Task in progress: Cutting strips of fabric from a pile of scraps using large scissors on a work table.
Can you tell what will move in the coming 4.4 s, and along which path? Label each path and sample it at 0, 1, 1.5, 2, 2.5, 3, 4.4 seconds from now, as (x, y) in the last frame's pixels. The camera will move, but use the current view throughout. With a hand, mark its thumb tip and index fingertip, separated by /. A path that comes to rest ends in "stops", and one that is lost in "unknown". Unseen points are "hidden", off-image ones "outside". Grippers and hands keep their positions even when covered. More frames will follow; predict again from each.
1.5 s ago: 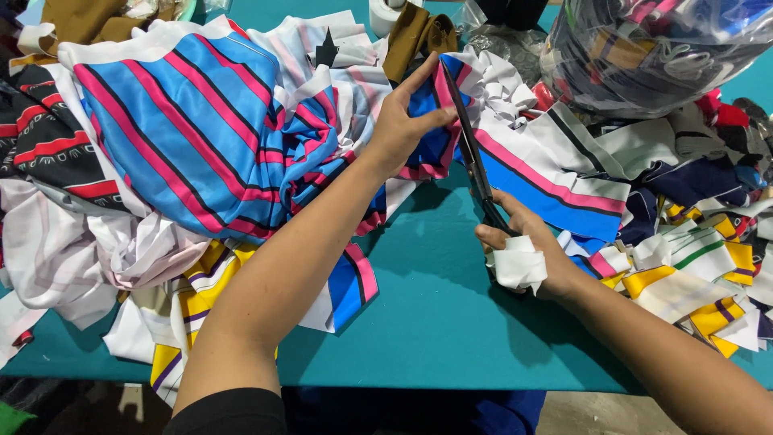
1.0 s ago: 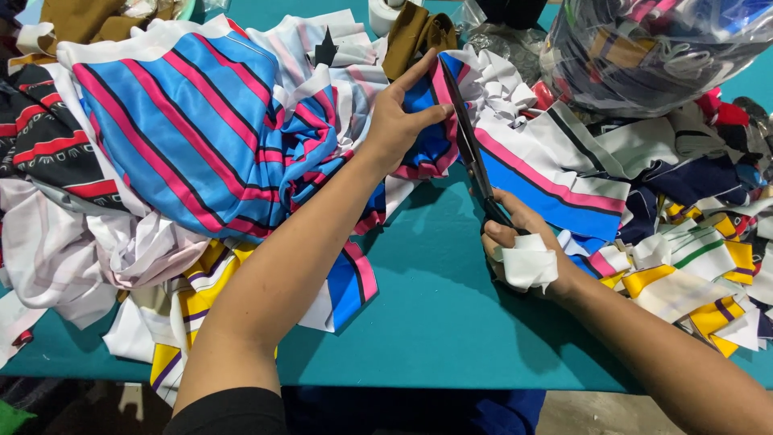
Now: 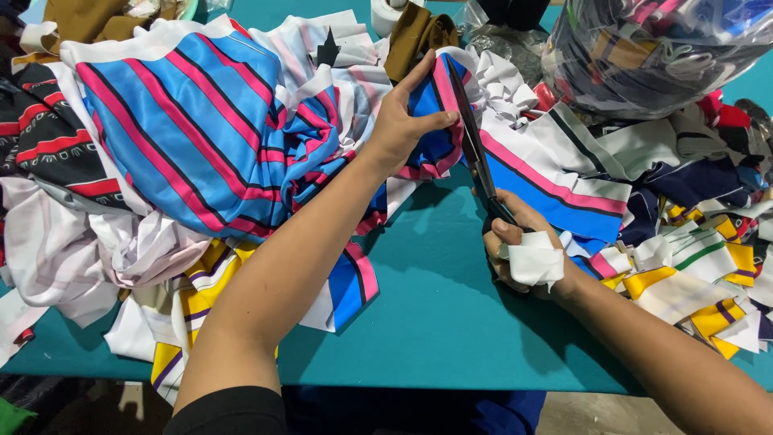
large black scissors: (482, 173) (481, 172) (484, 172) (483, 171) (486, 169) (486, 171) (568, 211)
left hand: (454, 115)/(434, 55) (454, 111)/(436, 50) (461, 118)/(440, 56) (462, 121)/(440, 56) (467, 129)/(446, 59) (468, 130)/(447, 61) (419, 95)/(428, 70)
right hand: (496, 223)/(475, 195) (494, 229)/(474, 200) (495, 223)/(476, 196) (481, 227)/(474, 196) (495, 223)/(477, 194) (484, 222)/(477, 194) (581, 286)/(604, 190)

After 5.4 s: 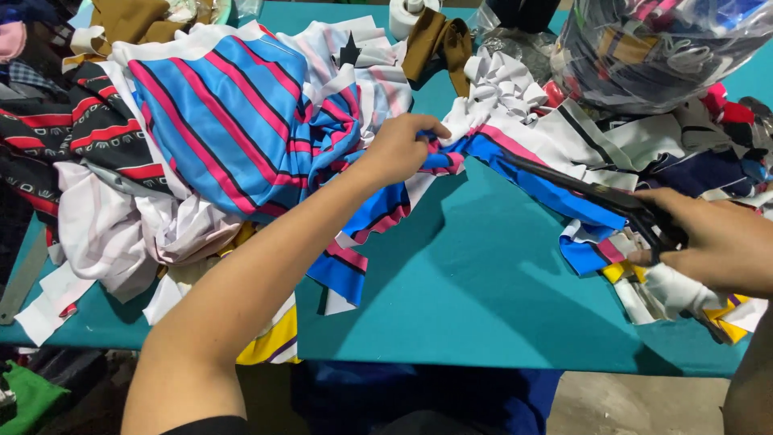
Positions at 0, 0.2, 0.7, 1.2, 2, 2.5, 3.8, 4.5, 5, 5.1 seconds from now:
large black scissors: (606, 197) (630, 155) (504, 111) (496, 101) (546, 115) (498, 119) (515, 120) stops
blue, pink and white striped fabric strip: (453, 151) (454, 162) (449, 157) (433, 145) (448, 154) (442, 147) (470, 182) (471, 170) stops
left hand: (415, 143)/(449, 141) (421, 155)/(457, 154) (421, 165)/(457, 128) (398, 130)/(416, 98) (417, 151)/(445, 126) (403, 154)/(423, 114) (437, 160)/(438, 155) (439, 147)/(443, 142) (449, 171)/(432, 153) (439, 166)/(434, 154)
right hand: (626, 258)/(634, 194) (618, 216)/(657, 165) (511, 179)/(527, 121) (510, 169)/(516, 107) (536, 186)/(556, 126) (508, 183)/(519, 123) (511, 182)/(529, 123) stops

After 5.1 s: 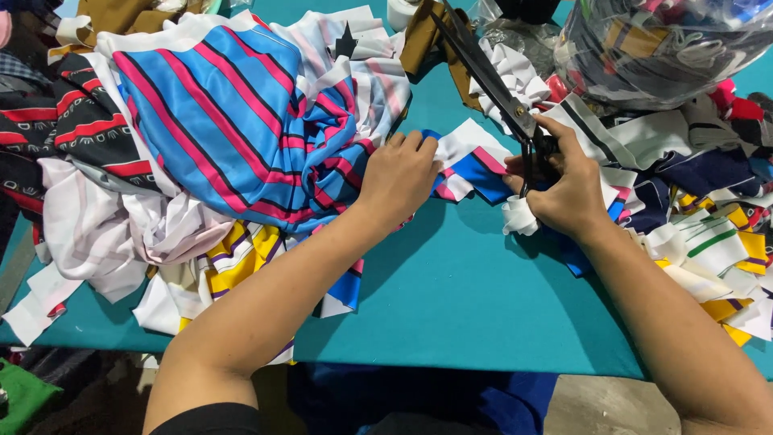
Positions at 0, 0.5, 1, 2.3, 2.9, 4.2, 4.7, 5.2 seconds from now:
large black scissors: (519, 116) (519, 116) (524, 114) (527, 115) (527, 112) (520, 117) (518, 119) (534, 131)
blue, pink and white striped fabric strip: (469, 166) (465, 169) (464, 169) (453, 157) (467, 180) (466, 174) (458, 170) (453, 166)
left hand: (435, 164)/(430, 151) (450, 147)/(446, 144) (467, 159)/(449, 106) (418, 127)/(426, 90) (445, 173)/(466, 176) (451, 175)/(467, 169) (441, 142)/(453, 117) (426, 130)/(430, 106)
right hand: (506, 181)/(533, 117) (505, 178)/(532, 118) (500, 176)/(536, 109) (500, 175)/(532, 127) (511, 174)/(540, 121) (505, 180)/(532, 124) (503, 180)/(530, 124) (539, 198)/(555, 125)

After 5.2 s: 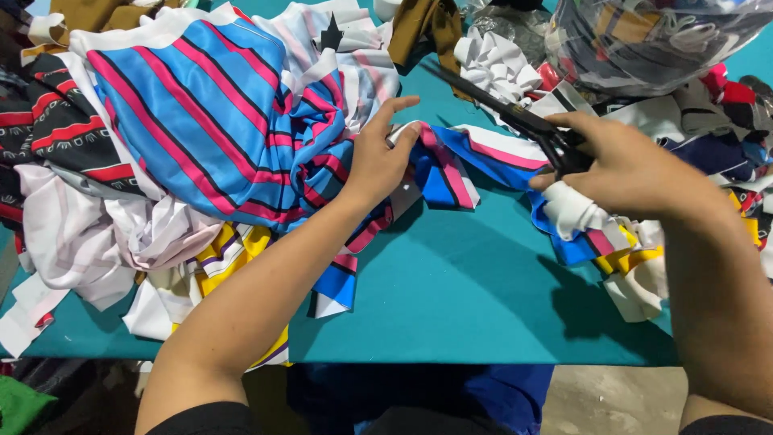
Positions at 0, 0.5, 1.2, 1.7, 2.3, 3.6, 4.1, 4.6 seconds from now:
large black scissors: (525, 121) (528, 92) (508, 117) (511, 137) (508, 153) (469, 176) stops
blue, pink and white striped fabric strip: (444, 160) (440, 156) (448, 157) (443, 151) (442, 147) (424, 140) (426, 133) (430, 136)
left hand: (416, 123)/(419, 98) (415, 123)/(411, 78) (406, 135)/(440, 126) (425, 117)/(441, 104) (422, 101)/(450, 90) (416, 105)/(410, 62) (405, 81)/(413, 87) (415, 89)/(425, 90)
right hand: (533, 189)/(547, 114) (514, 164)/(545, 93) (485, 184)/(508, 132) (539, 185)/(502, 153) (560, 213)/(492, 171) (538, 219)/(463, 196) (513, 230)/(459, 192) (507, 236)/(451, 195)

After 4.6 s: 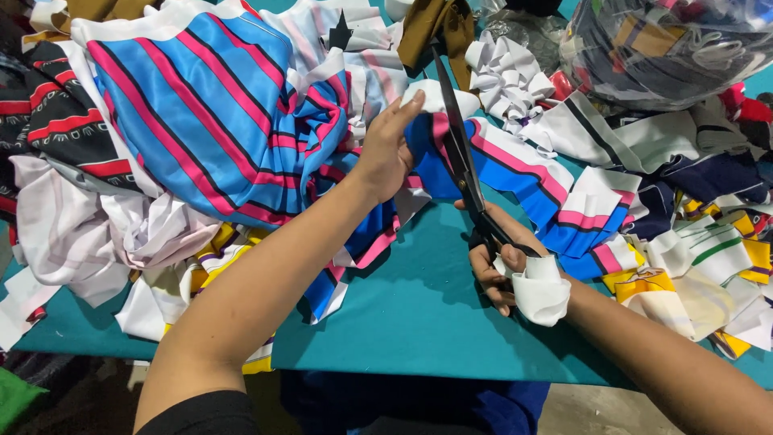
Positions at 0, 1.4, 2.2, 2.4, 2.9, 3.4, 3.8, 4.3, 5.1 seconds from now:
left hand: (422, 96)/(433, 96) (406, 135)/(421, 146) (373, 100)/(399, 92) (350, 111)/(373, 80) (396, 124)/(393, 150) (415, 98)/(417, 101) (413, 100)/(413, 105) (427, 104)/(430, 101) (418, 115)/(422, 115)
right hand: (510, 254)/(454, 205) (503, 241)/(460, 199) (512, 250)/(467, 198) (508, 251)/(464, 201) (503, 240)/(460, 201) (497, 252)/(453, 200) (498, 251)/(453, 204) (503, 255)/(451, 206) (498, 267)/(446, 211)

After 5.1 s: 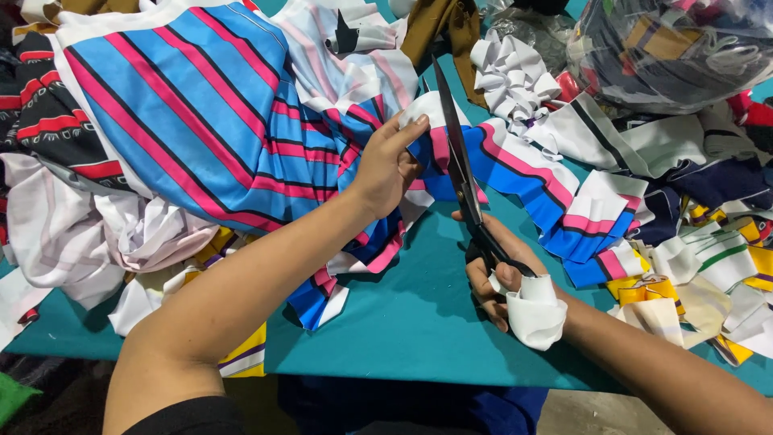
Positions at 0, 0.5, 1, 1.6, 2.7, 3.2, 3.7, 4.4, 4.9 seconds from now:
large black scissors: (469, 199) (466, 200) (465, 201) (465, 203) (466, 203) (477, 190) (518, 144) (502, 162) (502, 162)
blue, pink and white striped fabric strip: (437, 155) (436, 155) (437, 156) (436, 157) (440, 159) (446, 173) (448, 185) (446, 187) (446, 190)
left hand: (423, 117)/(426, 117) (420, 118)/(428, 114) (420, 118)/(431, 108) (422, 120)/(434, 106) (430, 134)/(434, 116) (445, 149)/(451, 131) (463, 168)/(455, 170) (461, 170)/(456, 168) (467, 177)/(454, 177)
right hand: (504, 276)/(450, 215) (494, 269)/(448, 215) (474, 262)/(453, 217) (473, 265)/(451, 219) (464, 263)/(453, 219) (479, 243)/(460, 207) (518, 214)/(536, 139) (521, 260)/(526, 226) (514, 184)/(499, 137)

